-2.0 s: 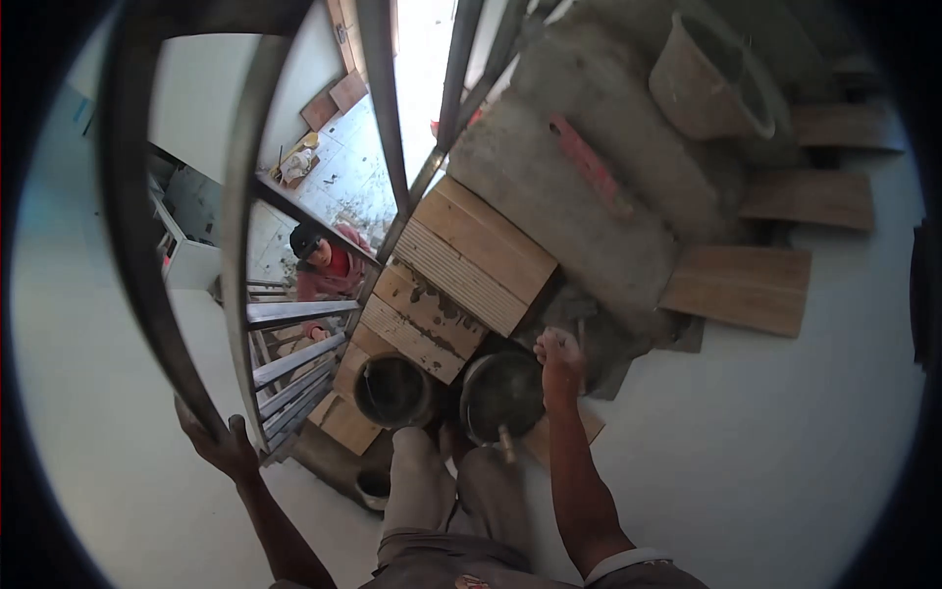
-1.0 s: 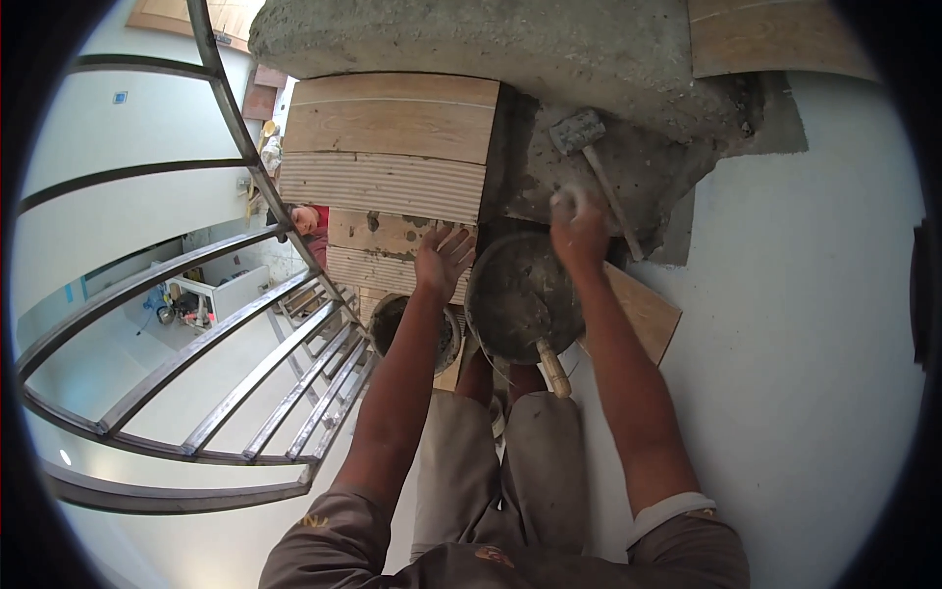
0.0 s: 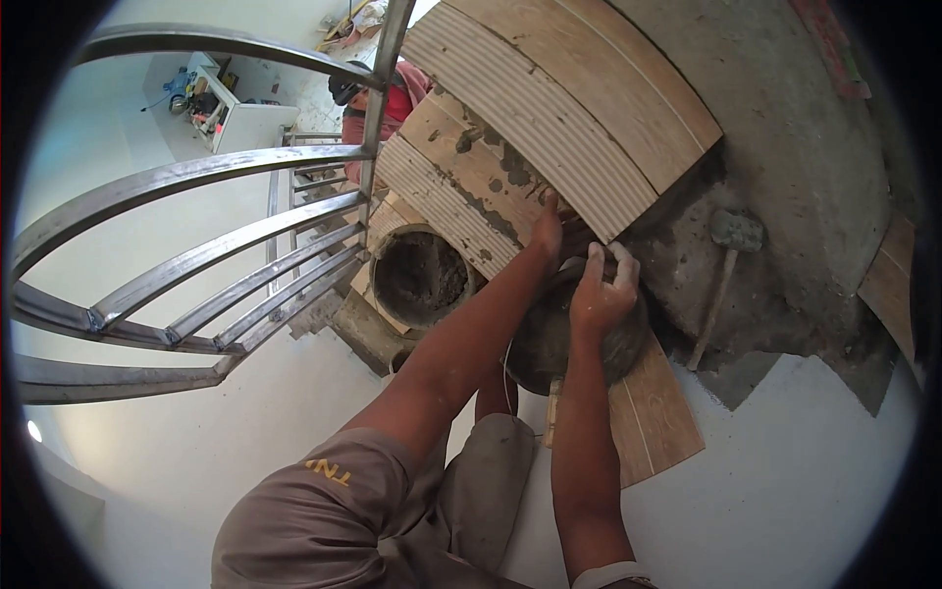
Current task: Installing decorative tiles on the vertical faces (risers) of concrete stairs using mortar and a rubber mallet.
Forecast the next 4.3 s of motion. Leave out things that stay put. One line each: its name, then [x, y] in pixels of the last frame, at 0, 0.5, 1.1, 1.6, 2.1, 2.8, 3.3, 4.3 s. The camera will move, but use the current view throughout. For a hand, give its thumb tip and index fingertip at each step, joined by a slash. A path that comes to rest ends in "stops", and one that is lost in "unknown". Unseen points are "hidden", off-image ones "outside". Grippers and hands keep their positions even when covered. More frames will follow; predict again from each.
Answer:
left hand: [548, 186]/[580, 208] [549, 185]/[581, 206] [555, 191]/[585, 208] [556, 188]/[589, 206] [546, 192]/[586, 206] [512, 215]/[505, 206] [747, 321]/[761, 300] [843, 333]/[840, 324]
right hand: [598, 246]/[608, 243] [598, 239]/[613, 242] [597, 238]/[615, 241] [597, 239]/[613, 245] [597, 240]/[611, 245] [585, 242]/[596, 243] [568, 238]/[578, 236] [549, 220]/[566, 201]

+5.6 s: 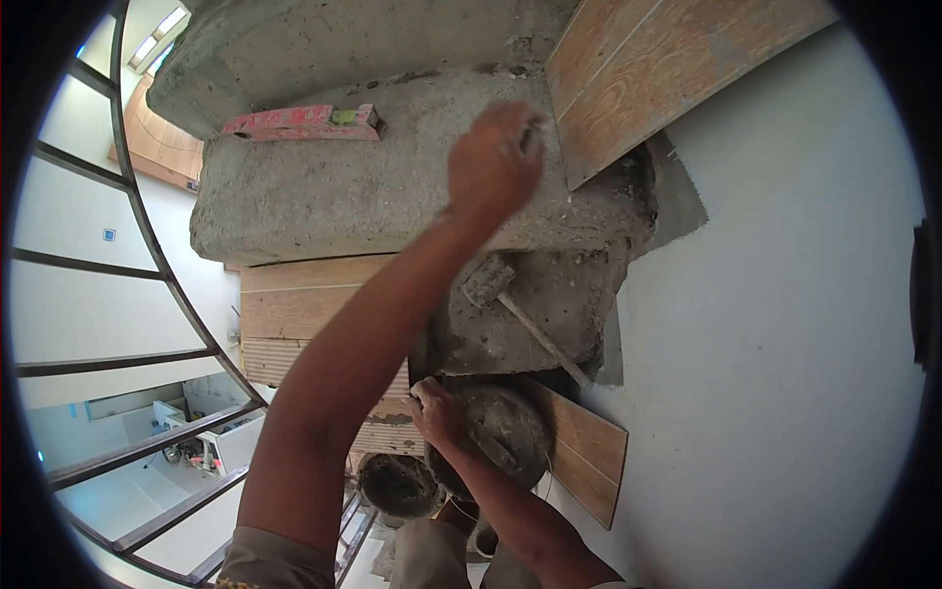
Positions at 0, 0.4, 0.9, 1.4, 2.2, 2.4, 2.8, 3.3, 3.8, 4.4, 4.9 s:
left hand: [546, 136]/[543, 121] [512, 80]/[501, 73] [501, 88]/[487, 80] outside outside outside outside outside outside [375, 442]/[374, 444] [419, 372]/[416, 374]
right hand: [411, 398]/[417, 394] [402, 398]/[411, 392] [406, 401]/[413, 396] [404, 398]/[414, 394] [401, 407]/[411, 404] [399, 403]/[408, 399] [399, 404]/[409, 401] [400, 403]/[409, 398] [407, 406]/[416, 403] [426, 397]/[437, 392] [424, 387]/[434, 384]

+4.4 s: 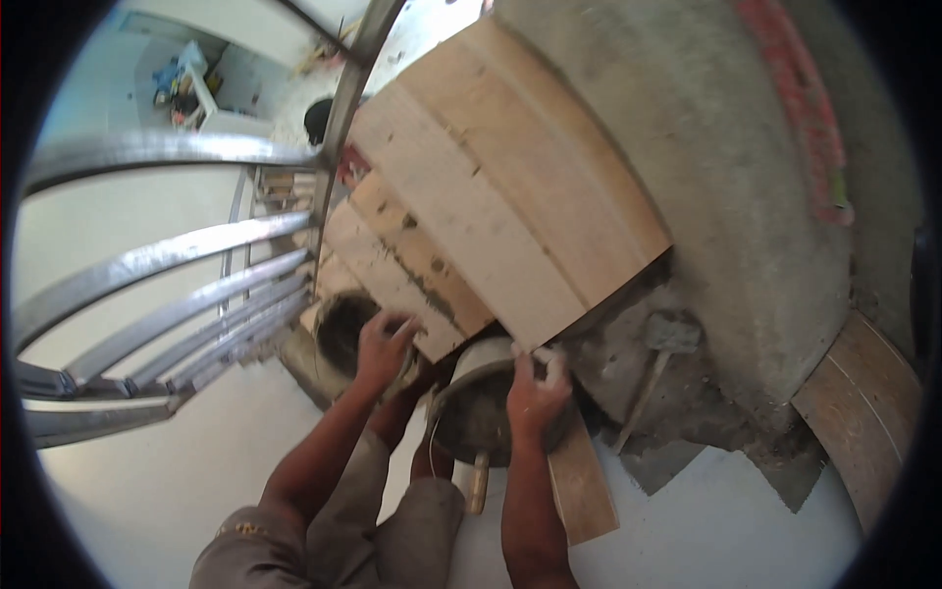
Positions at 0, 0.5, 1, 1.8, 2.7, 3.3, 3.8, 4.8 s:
left hand: [417, 324]/[410, 320] [508, 291]/[500, 285] [506, 297]/[497, 285] [511, 297]/[507, 287] [511, 293]/[503, 287] stops

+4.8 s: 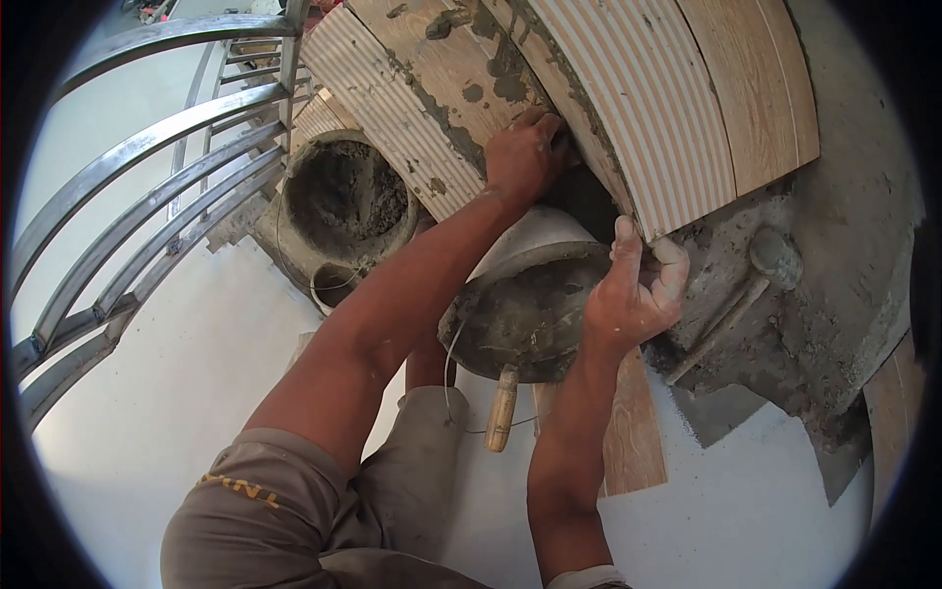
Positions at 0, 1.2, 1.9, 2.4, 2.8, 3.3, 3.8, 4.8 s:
rubber mallet with wooden handle: [754, 292] [754, 292] [754, 292] [754, 292] [747, 270] outside outside hidden
left hand: [570, 149]/[556, 127] [568, 144]/[556, 132] [459, 103]/[457, 76] unknown
right hand: [625, 222]/[640, 235] [624, 229]/[638, 238] [693, 330]/[698, 326] [718, 299]/[733, 306] [708, 305]/[710, 310] [743, 25]/[766, 11] outside unknown

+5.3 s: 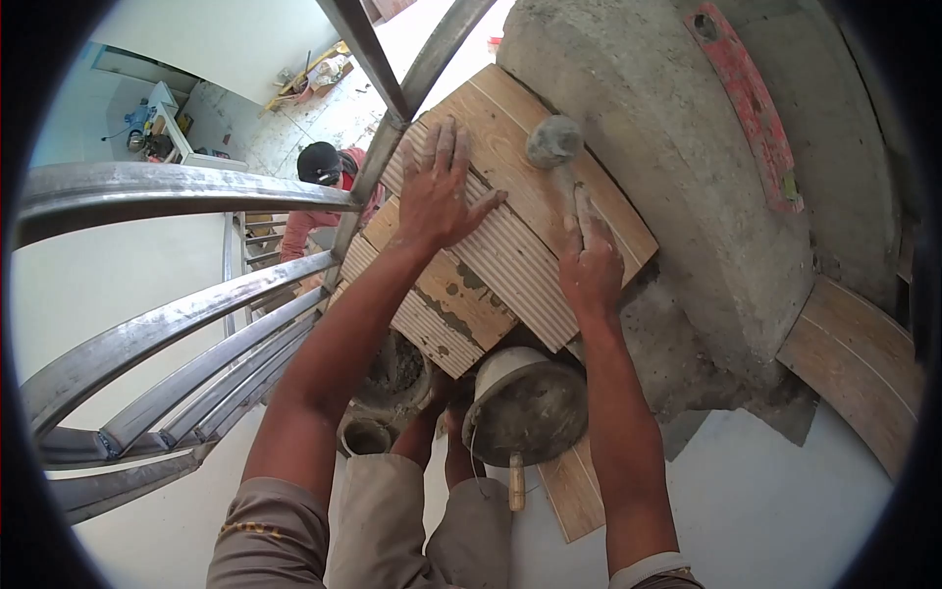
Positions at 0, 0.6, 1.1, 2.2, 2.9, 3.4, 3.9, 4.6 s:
rubber mallet with wooden handle: [564, 178] [615, 255] [620, 287] [618, 326] [567, 384] [584, 390] [546, 401] [545, 401]
left hand: [505, 193]/[462, 127] [534, 305]/[553, 217] [507, 325]/[555, 232] [486, 312]/[525, 224] unknown
right hand: [571, 221]/[583, 187] [617, 299]/[628, 272] [617, 326]/[632, 301] [607, 362]/[610, 349] [551, 404]/[539, 401] [572, 407]/[559, 402] [538, 413]/[522, 402] [533, 412]/[520, 400]

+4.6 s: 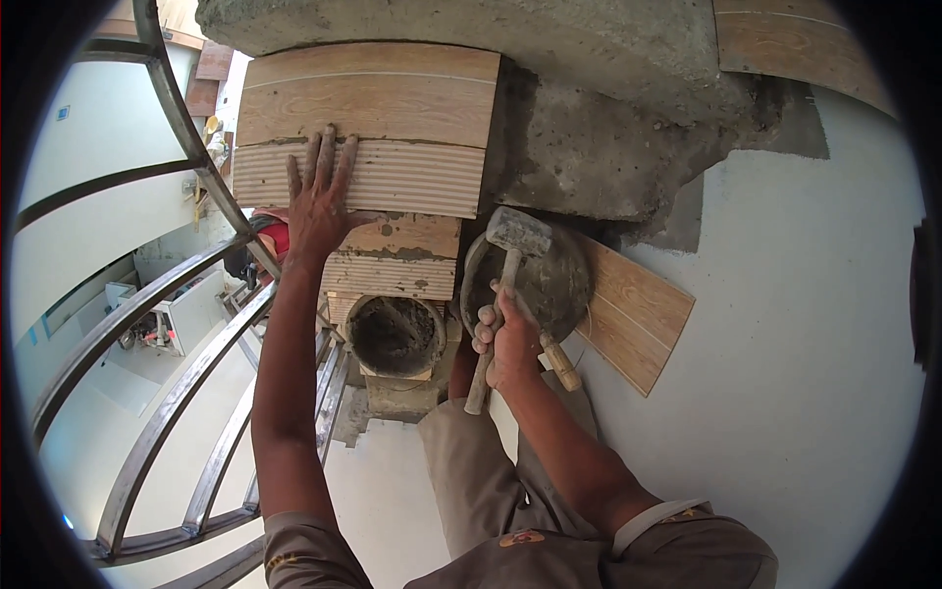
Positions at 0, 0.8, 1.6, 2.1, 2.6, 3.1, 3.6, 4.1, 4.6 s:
rubber mallet with wooden handle: [509, 269] [553, 259] [506, 269] [493, 272] [509, 275] [589, 216] [608, 155] [500, 274] [477, 256]
left hand: [378, 219]/[353, 138] [418, 229]/[367, 215] [329, 189]/[369, 163] [323, 188]/[361, 165] [325, 190]/[363, 167] [395, 215]/[424, 203] [414, 212]/[449, 197] [388, 180]/[406, 189] [397, 180]/[404, 189]
right hand: [504, 288]/[490, 284] [553, 275]/[541, 272] [492, 287]/[478, 297] [491, 296]/[480, 289] [498, 292]/[485, 301] [580, 242]/[572, 245] [608, 177]/[606, 192] [528, 280]/[534, 266] [499, 265]/[512, 256]

